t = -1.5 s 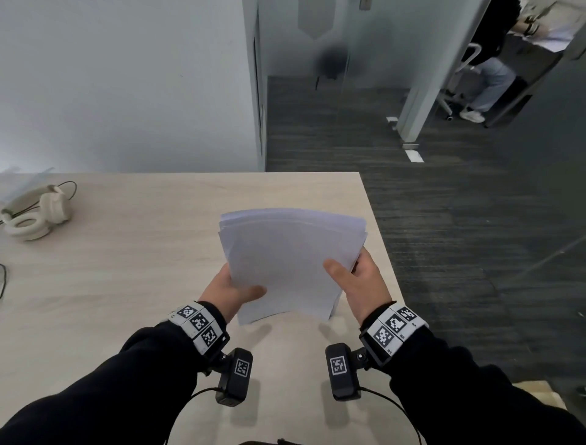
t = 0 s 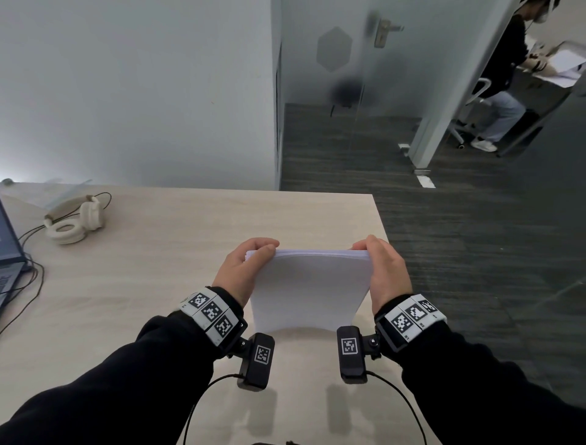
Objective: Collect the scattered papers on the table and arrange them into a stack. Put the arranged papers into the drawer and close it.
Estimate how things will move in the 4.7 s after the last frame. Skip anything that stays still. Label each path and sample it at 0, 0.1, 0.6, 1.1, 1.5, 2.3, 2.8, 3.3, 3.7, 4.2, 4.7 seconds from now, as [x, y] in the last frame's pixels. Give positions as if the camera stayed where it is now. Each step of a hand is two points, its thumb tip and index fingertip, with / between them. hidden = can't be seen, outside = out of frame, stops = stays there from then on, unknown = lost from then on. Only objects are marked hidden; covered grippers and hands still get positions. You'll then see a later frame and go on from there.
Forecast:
stack of white papers: [309, 289] [309, 289] [311, 288] [313, 288] [313, 290] [274, 335] [224, 364] [124, 385] [104, 396] outside outside
left hand: [270, 245]/[279, 245] [271, 249]/[281, 247] [275, 261]/[278, 251] [289, 290]/[284, 267] [285, 309]/[279, 296] [245, 353]/[244, 339] [181, 396]/[182, 389] [89, 422]/[90, 409] [74, 423]/[78, 405] outside outside
right hand: [366, 242]/[354, 254] [368, 243]/[354, 253] [374, 254]/[355, 249] [343, 289]/[346, 267] [351, 303]/[347, 304] [308, 325]/[300, 318] [260, 367]/[258, 357] [163, 409]/[168, 394] [159, 398]/[147, 387] outside outside

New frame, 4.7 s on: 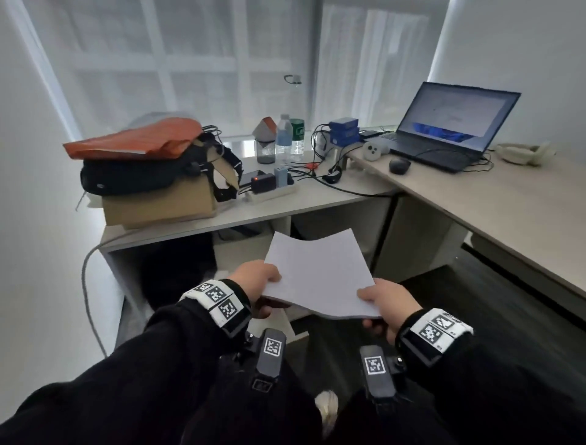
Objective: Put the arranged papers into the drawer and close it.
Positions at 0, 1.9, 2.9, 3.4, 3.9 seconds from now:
stack of white papers: [319, 273] [237, 317] [234, 320] [234, 320] hidden
white drawer with wooden front: [279, 326] [279, 326] [218, 285] [213, 260] [215, 255]
left hand: [276, 279]/[278, 276] [220, 332]/[216, 337] [222, 369]/[223, 363] [211, 319]/[210, 321] [217, 318]/[215, 309]
right hand: [360, 294]/[353, 290] [266, 323]/[261, 320] [267, 336]/[268, 339] [258, 314]/[258, 312] [255, 306]/[256, 306]

